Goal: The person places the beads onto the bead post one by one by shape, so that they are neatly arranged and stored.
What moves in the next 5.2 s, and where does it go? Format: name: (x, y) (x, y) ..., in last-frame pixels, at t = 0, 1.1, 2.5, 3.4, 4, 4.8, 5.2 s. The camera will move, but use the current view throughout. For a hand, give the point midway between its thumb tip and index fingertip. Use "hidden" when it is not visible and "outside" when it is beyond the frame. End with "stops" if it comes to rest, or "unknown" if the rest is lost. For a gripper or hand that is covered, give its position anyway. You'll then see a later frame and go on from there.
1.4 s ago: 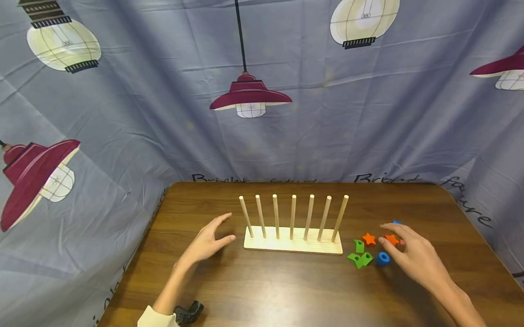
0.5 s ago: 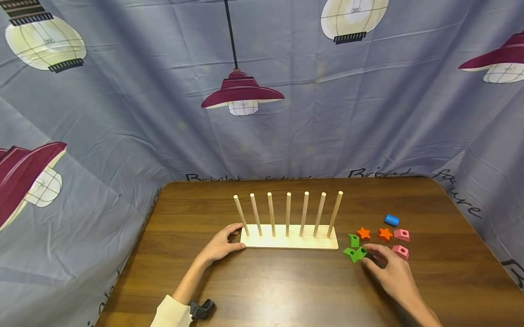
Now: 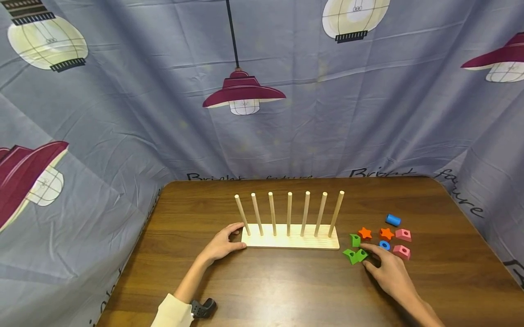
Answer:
green trapezoid bead: (360, 255) (335, 236) (234, 196) (235, 193) (235, 196) (244, 218) (248, 226)
right hand: (367, 255) (344, 238) (237, 196) (238, 193) (237, 196) (247, 218) (251, 227)

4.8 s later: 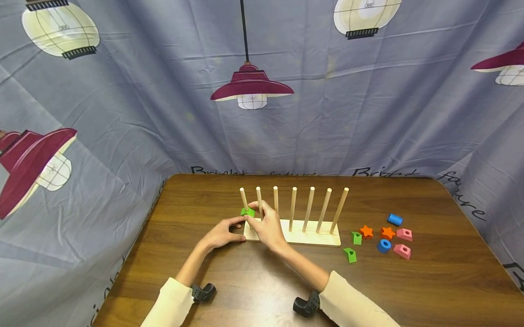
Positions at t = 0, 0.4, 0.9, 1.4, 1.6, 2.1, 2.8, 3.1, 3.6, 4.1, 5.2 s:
green trapezoid bead: (248, 213) (252, 221) stops
green trapezoid bead: (350, 254) (350, 254) (350, 254) (350, 254) (350, 254) (350, 254) (350, 254) (351, 254) (349, 253) (335, 234) (246, 180)
right hand: (251, 212) (255, 222) (256, 224) (258, 221) (259, 220) (290, 235) (364, 259) (358, 258) (354, 256) (342, 237) (251, 180)

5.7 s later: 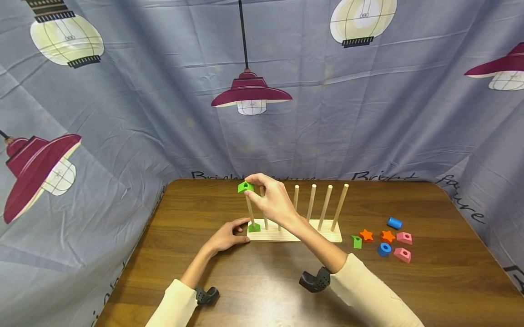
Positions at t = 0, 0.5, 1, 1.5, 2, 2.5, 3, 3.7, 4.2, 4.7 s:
green trapezoid bead: (245, 187) (247, 195) (252, 218) (254, 224) stops
green trapezoid bead: (357, 242) (357, 242) (357, 242) (357, 242) (357, 242) (357, 242) (357, 242) (350, 237) (350, 234) (349, 208)
right hand: (249, 188) (253, 196) (257, 217) (260, 225) (286, 228) (357, 233) (369, 246) (357, 239) (359, 235) (361, 211)

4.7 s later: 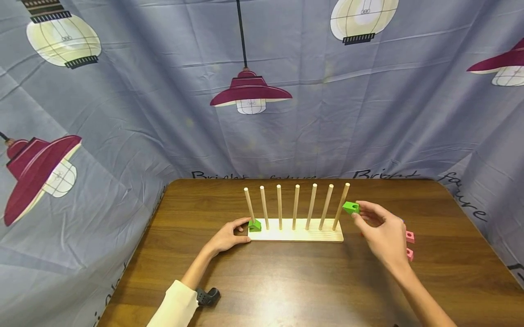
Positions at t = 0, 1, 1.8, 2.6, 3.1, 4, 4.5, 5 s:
green trapezoid bead: (350, 207) (247, 186) (245, 188) (247, 192) (252, 213) (254, 221) stops
right hand: (362, 210) (255, 185) (251, 187) (253, 192) (257, 213) (281, 233) (352, 227) (396, 241)

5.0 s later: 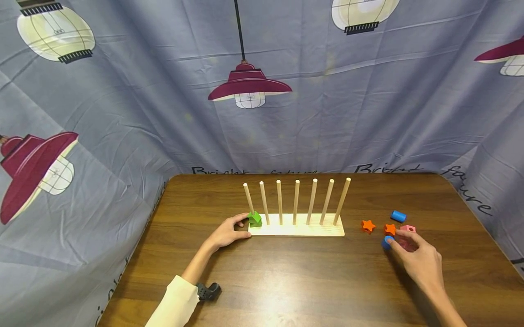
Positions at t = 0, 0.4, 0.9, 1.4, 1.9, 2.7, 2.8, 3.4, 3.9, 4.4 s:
blue cylinder bead: (387, 242) (389, 241) (389, 241) (381, 242) (359, 220) (266, 180) (263, 177) (255, 179) (258, 177) (260, 181)
right hand: (398, 237) (397, 238) (395, 241) (385, 244) (362, 219) (269, 182) (266, 179) (258, 181) (261, 180) (263, 183)

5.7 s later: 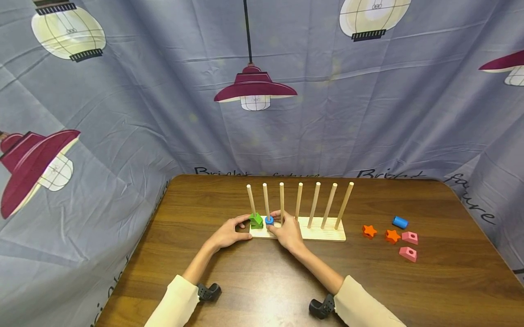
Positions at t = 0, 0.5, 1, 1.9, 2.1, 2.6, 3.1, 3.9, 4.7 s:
blue cylinder bead: (400, 222) (400, 222) (400, 222) (400, 222) (399, 221) (396, 218) (393, 203) (337, 184) (264, 183)
right hand: (273, 222) (279, 220) (326, 226) (417, 218) (413, 220) (400, 220) (397, 205) (339, 188) (267, 186)

